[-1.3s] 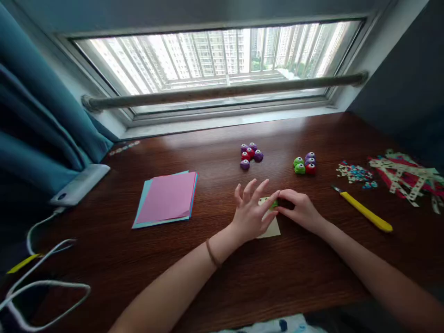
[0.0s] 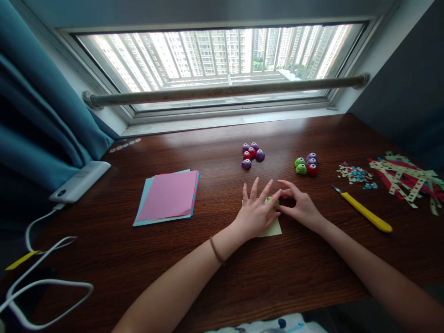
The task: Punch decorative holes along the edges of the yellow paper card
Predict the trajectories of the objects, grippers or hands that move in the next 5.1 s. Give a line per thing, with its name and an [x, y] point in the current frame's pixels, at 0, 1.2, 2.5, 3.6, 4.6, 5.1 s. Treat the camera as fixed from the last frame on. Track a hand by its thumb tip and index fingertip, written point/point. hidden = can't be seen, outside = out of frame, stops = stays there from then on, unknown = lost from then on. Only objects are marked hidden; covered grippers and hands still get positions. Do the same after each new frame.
green craft punch: [274, 202] hidden [287, 192] [303, 172] stops
left hand: [279, 213]/[282, 192] [280, 213]/[278, 193] [278, 215]/[266, 185] [274, 212]/[267, 191] [275, 214]/[266, 196] [275, 213]/[265, 196]
right hand: [278, 205]/[278, 182] [252, 176]/[260, 168] [287, 194]/[285, 178] [300, 180]/[300, 181] [285, 165]/[284, 164] [261, 159]/[260, 155]

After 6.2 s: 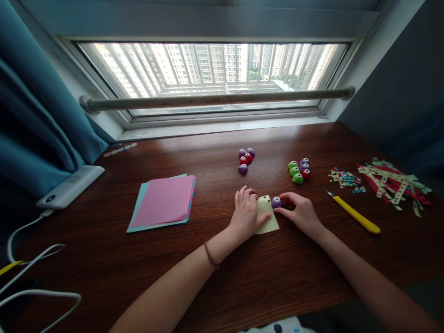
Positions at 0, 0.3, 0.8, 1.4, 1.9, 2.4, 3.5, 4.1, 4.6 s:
purple craft punch: [277, 203] [274, 206] [271, 207] [272, 205] [274, 206] hidden [274, 206] [294, 184] [301, 177]
left hand: [270, 216]/[260, 200] [270, 215]/[260, 200] [270, 216]/[259, 199] [272, 216]/[280, 198] [272, 216]/[276, 202] [273, 216]/[273, 202] [272, 215]/[278, 197] [273, 216]/[263, 192] [272, 216]/[265, 196]
right hand: [276, 209]/[278, 200] [276, 210]/[276, 204] [276, 209]/[271, 201] [276, 208]/[274, 192] [267, 179]/[267, 174] [251, 178]/[260, 168] [276, 200]/[274, 184] [292, 186]/[294, 178] [306, 176]/[302, 172]

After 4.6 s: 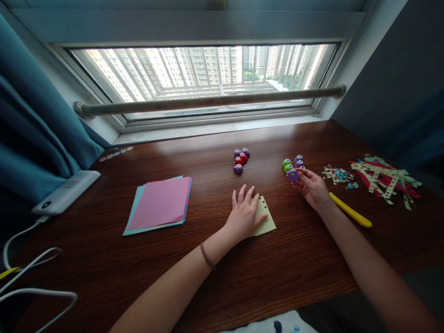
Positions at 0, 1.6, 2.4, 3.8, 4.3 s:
purple craft punch: [293, 175] [261, 202] [262, 203] [259, 202] [280, 197]
yellow craft knife: [348, 209] hidden [289, 215] [333, 198] [340, 210]

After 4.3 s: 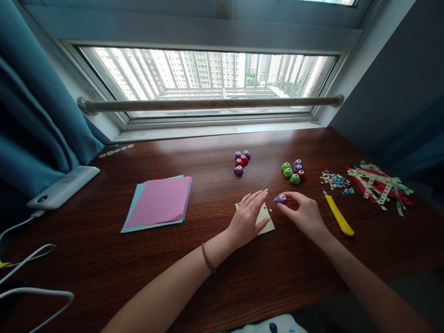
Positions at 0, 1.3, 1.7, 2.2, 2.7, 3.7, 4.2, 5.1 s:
purple craft punch: [280, 199] [298, 176] stops
purple craft punch: [238, 171] [238, 171] [238, 171] [238, 171] [238, 171] [264, 186] [287, 192] [279, 198]
left hand: [269, 218]/[269, 194] [260, 209]/[262, 204] [267, 222]/[264, 226] [273, 240]/[273, 238] [273, 240]/[272, 239] [267, 222]/[265, 220] [271, 226]/[265, 201] [268, 219]/[265, 199]
right hand: [280, 204]/[280, 197] [273, 209]/[273, 207] [278, 203]/[279, 205] [338, 169]/[336, 169] [317, 159]/[315, 158] [265, 191]/[265, 183] [293, 188]/[282, 187] [278, 205]/[276, 196]

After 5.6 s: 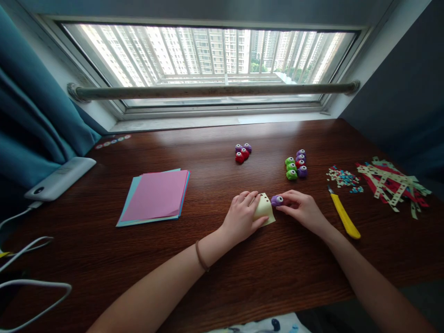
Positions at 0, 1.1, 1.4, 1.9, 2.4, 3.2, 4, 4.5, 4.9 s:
purple craft punch: [277, 201] [271, 207] [270, 207] [270, 207] [269, 206] hidden [272, 206] [294, 182] [304, 180]
left hand: [268, 218]/[264, 197] [268, 221]/[262, 196] [268, 220]/[261, 196] [268, 220]/[261, 196] [269, 219]/[259, 188] [276, 226]/[278, 204] [267, 218]/[264, 194] stops
right hand: [278, 207]/[275, 200] [274, 210]/[269, 202] [274, 210]/[268, 202] [274, 210]/[268, 203] [272, 205]/[271, 191] [273, 199]/[269, 186] [276, 209]/[273, 201] [298, 186]/[294, 181] [302, 183]/[305, 179]

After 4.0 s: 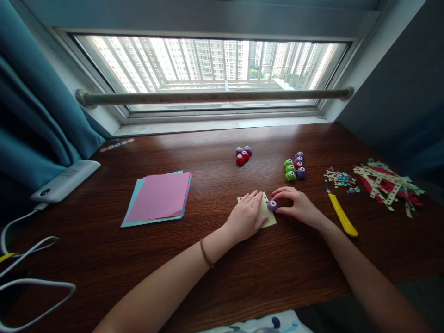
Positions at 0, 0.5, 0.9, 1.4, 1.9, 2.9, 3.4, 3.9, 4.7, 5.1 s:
purple craft punch: [273, 205] [293, 183] [302, 181] [298, 177] stops
red craft punch: [240, 160] [240, 160] [240, 160] [240, 160] [240, 160] [240, 160] [240, 160] [254, 172] [279, 204] [278, 205]
right hand: [276, 208]/[274, 201] [297, 187]/[293, 182] [301, 183]/[304, 180] [301, 180]/[305, 181] [290, 187]/[291, 187] [331, 171]/[327, 167] [243, 165]/[242, 154] [254, 175]/[255, 167] [280, 210]/[279, 200] [278, 212]/[277, 203]

